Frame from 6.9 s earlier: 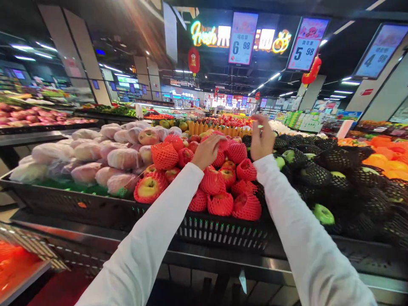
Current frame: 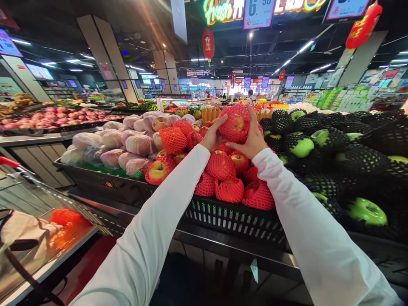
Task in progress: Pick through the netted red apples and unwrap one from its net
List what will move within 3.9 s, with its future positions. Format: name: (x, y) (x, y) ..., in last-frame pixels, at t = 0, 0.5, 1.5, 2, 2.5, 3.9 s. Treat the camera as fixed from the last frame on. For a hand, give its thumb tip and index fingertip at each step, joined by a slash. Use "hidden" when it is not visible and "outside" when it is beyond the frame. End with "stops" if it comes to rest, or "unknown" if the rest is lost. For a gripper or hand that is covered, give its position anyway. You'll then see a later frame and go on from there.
red apple in red foam net: (235, 123) (244, 127) (243, 125) (227, 120) (232, 125) (250, 135)
left hand: (226, 112)/(232, 117) (240, 127)/(232, 131) (242, 144)/(236, 118) (237, 132)/(226, 110) (238, 135)/(228, 118) (221, 144)/(209, 126)
right hand: (224, 146)/(242, 106) (234, 141)/(250, 116) (236, 130)/(253, 117) (240, 122)/(241, 124) (239, 126)/(247, 128) (243, 147)/(254, 134)

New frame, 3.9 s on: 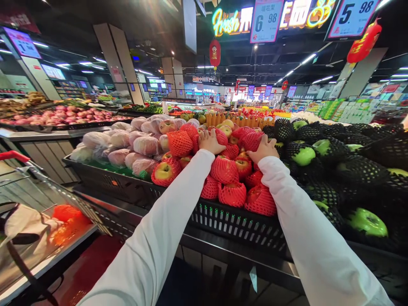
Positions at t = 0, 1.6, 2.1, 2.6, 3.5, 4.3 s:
red foam net sleeve: hidden hidden (105, 212) (199, 154) (186, 151) hidden
crumpled red foam netting: hidden (252, 136) (252, 136) (240, 137) (245, 137) (251, 137)
right hand: (246, 152)/(257, 140) (242, 155)/(239, 154) (240, 146)/(239, 145) unknown

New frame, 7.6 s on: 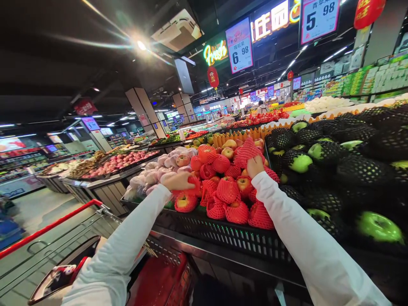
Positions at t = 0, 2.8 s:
left hand: (193, 183)/(196, 180) (201, 186)/(205, 183)

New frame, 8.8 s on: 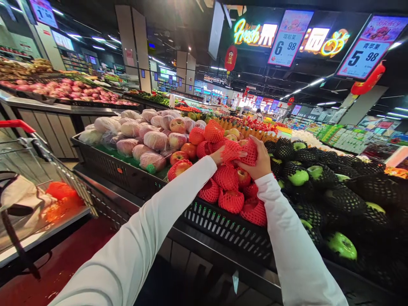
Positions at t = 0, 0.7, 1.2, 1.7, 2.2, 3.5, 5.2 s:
crumpled red foam netting: hidden (252, 152) (252, 152) (253, 140) (258, 145) (243, 154) hidden
red apple in red foam net: (245, 152) (236, 157) (235, 151) (241, 161) (241, 161) hidden hidden
right hand: (236, 160)/(248, 137) (263, 152)/(275, 139) (234, 157)/(240, 145) (264, 142)/(268, 147) (273, 140)/(273, 145) (245, 160)/(244, 155) unknown

